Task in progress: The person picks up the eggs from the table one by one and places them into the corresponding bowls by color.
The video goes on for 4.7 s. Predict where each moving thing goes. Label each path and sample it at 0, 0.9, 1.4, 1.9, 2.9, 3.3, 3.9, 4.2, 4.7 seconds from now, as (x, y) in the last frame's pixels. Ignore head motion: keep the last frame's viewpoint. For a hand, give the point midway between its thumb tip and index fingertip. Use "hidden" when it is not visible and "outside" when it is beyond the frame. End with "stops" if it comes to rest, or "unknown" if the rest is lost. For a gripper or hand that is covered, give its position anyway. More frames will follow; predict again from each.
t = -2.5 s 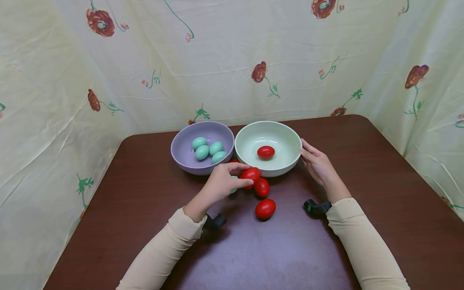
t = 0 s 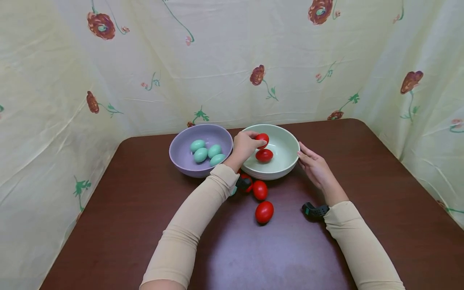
red egg: (262, 141) (263, 141) (264, 144) (264, 148) (265, 151) (263, 150) (258, 149) stops
left hand: (262, 138) (263, 139) (264, 142) (265, 146) (264, 147) (261, 143) (260, 171) (262, 182) (264, 193)

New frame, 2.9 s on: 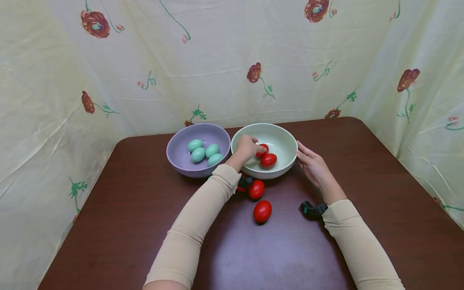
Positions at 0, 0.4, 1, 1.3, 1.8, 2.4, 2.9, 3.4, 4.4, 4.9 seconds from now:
left hand: (261, 146) (258, 143) (257, 170) (259, 181) (261, 193) (265, 201) (265, 205) (266, 207) stops

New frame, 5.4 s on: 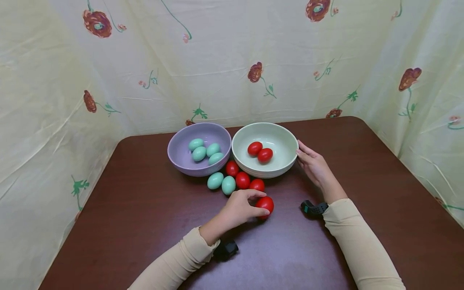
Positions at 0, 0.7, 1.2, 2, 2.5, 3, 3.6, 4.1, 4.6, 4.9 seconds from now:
red egg: (265, 206) (260, 172) (254, 154) (251, 147) (252, 151) (254, 154) (256, 156) stops
left hand: (267, 205) (263, 170) (257, 150) (253, 144) (254, 148) (257, 152) (259, 157) (261, 160) (261, 160) (260, 156)

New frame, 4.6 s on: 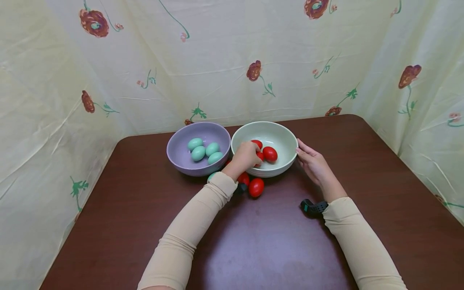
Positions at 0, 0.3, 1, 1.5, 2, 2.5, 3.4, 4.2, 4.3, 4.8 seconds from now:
left hand: (260, 159) (259, 155) (229, 158) (212, 168) (216, 177) (224, 183) (229, 186) stops

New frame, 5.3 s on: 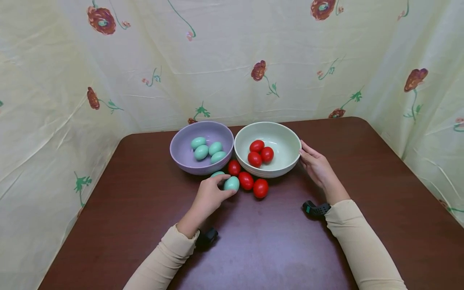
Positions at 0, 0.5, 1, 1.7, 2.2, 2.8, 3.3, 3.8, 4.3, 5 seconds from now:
mint green egg: (231, 185) (226, 174) (222, 170) (211, 159) (203, 153) (201, 155) (202, 157) stops
left hand: (232, 184) (226, 174) (222, 169) (209, 158) (202, 153) (200, 153) (202, 156) (204, 158) (204, 158) (205, 161)

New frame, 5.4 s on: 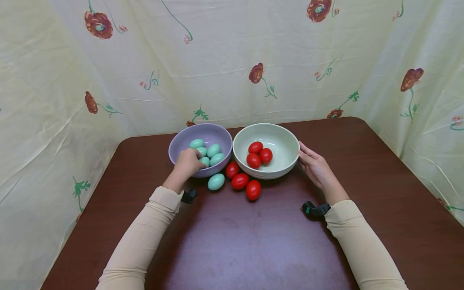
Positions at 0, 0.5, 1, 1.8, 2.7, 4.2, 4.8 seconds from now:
mint green egg: (216, 182) (216, 182) (216, 182) (216, 182) (216, 184) (216, 180) (209, 166)
left hand: (202, 164) (212, 159) (219, 177) (219, 182) (218, 184) (218, 180) (210, 165)

